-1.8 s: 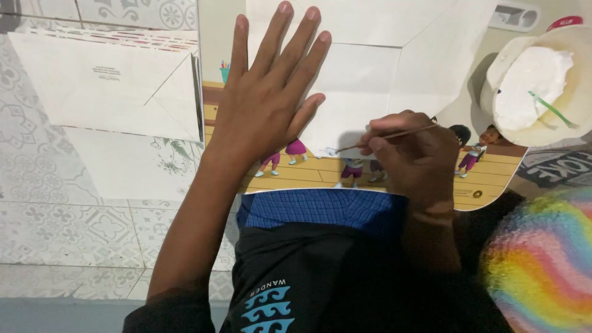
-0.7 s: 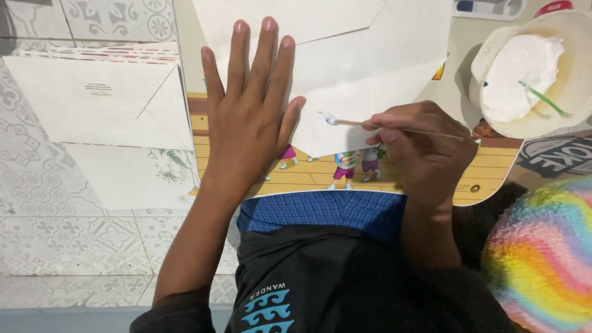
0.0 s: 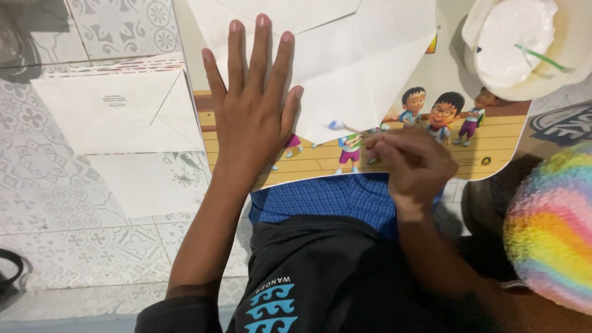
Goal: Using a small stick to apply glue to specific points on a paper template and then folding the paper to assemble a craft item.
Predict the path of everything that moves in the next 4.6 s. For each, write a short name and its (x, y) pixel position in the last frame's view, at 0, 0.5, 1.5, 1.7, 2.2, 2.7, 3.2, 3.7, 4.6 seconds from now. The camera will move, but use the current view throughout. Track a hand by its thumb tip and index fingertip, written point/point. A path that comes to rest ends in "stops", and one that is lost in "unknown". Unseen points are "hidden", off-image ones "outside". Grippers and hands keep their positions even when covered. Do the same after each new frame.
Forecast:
thin wooden glue stick with blue tip: (377, 140) (368, 164) (363, 160) (359, 157) (360, 159) (365, 163) (378, 166) (364, 166) (377, 160)
right hand: (378, 140)/(381, 140) (357, 159)/(370, 159) (354, 153)/(368, 156) (350, 153)/(366, 153) (353, 155)/(365, 157) (354, 154)/(368, 158) (376, 155)/(385, 163) (357, 157)/(362, 164) (376, 150)/(383, 155)

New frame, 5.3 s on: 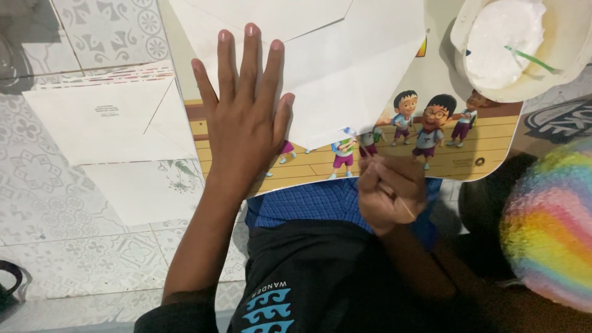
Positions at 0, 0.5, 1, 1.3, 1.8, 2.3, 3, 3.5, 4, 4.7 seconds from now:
thin wooden glue stick with blue tip: (377, 170) (381, 170) (377, 170) (389, 167) (363, 172) (363, 170) (344, 179) (339, 179) (336, 178) (349, 179)
right hand: (371, 157)/(380, 164) (375, 160)/(385, 164) (370, 155)/(377, 167) (386, 158)/(393, 164) (356, 162)/(362, 176) (350, 168)/(354, 174) (333, 177)/(339, 184) (328, 178)/(331, 181) (327, 175)/(329, 181) (342, 172)/(350, 183)

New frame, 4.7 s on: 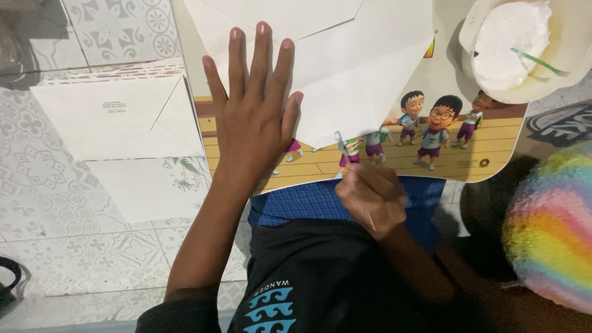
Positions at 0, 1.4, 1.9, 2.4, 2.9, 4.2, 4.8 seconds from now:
thin wooden glue stick with blue tip: (354, 178) (347, 176) (371, 178) (343, 180) (337, 182) (364, 172) (388, 170)
right hand: (347, 171)/(355, 181) (341, 169)/(342, 174) (367, 168)/(367, 174) (333, 176)/(336, 182) (327, 179)/(331, 185) (354, 164)/(363, 171) (381, 157)/(389, 166)

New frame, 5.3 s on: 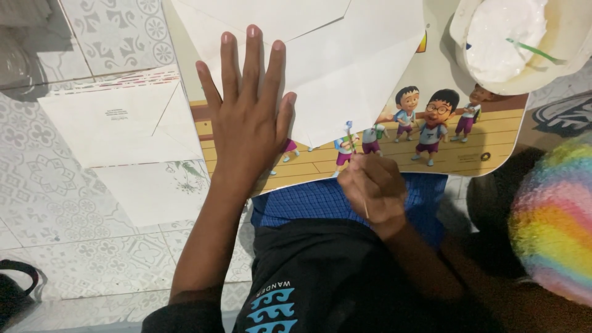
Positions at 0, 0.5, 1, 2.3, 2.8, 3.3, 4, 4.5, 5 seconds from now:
thin wooden glue stick with blue tip: (358, 168) (367, 165) (372, 165) (350, 175) (339, 182) (341, 181) (371, 167) (370, 158) (367, 163)
right hand: (347, 166)/(349, 169) (358, 163)/(359, 167) (371, 157)/(367, 162) (340, 173)/(343, 176) (328, 178)/(332, 190) (330, 179)/(336, 186) (359, 160)/(370, 157) (361, 150)/(354, 157) (356, 160)/(365, 162)

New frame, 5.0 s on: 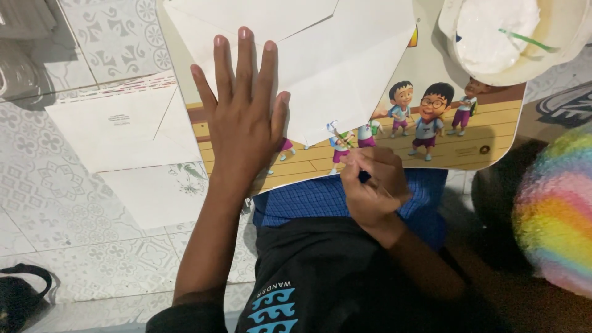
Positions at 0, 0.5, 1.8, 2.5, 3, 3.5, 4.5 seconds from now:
thin wooden glue stick with blue tip: (361, 159) (385, 155) (394, 141) outside (556, 16) outside (438, 80)
white folded paper bag template: (290, 36) (288, 37) (287, 36) (281, 28) (283, 25) (280, 26) (274, 25)
left hand: (286, 92)/(271, 44) (284, 92)/(270, 44) (283, 90)/(269, 42) (275, 83)/(260, 31) (276, 81)/(262, 30) (274, 81)/(258, 31) (268, 82)/(251, 31)
right hand: (350, 156)/(359, 158) (377, 148)/(380, 151) (384, 148)/(381, 144) outside (554, 7)/(561, 3) outside (422, 82)/(444, 72)

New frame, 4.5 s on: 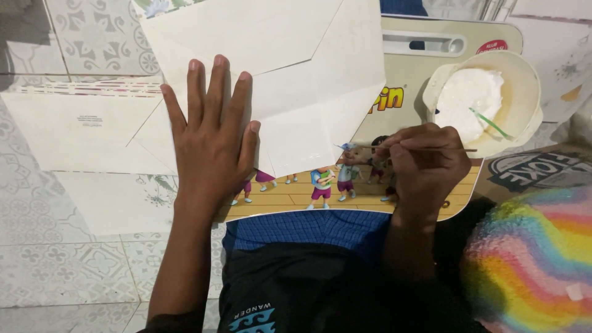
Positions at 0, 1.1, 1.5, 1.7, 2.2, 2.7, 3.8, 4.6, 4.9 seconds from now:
thin wooden glue stick with blue tip: (409, 148) (401, 148) (394, 153) (403, 148) (401, 149) (392, 152) (398, 149) (392, 157) (399, 151)
right hand: (395, 145)/(415, 144) (388, 141)/(402, 140) (372, 151)/(386, 148) (388, 141)/(406, 140) (383, 141)/(400, 140) (369, 148)/(384, 145) (379, 143)/(393, 140) (373, 150)/(384, 155) (383, 140)/(393, 143)

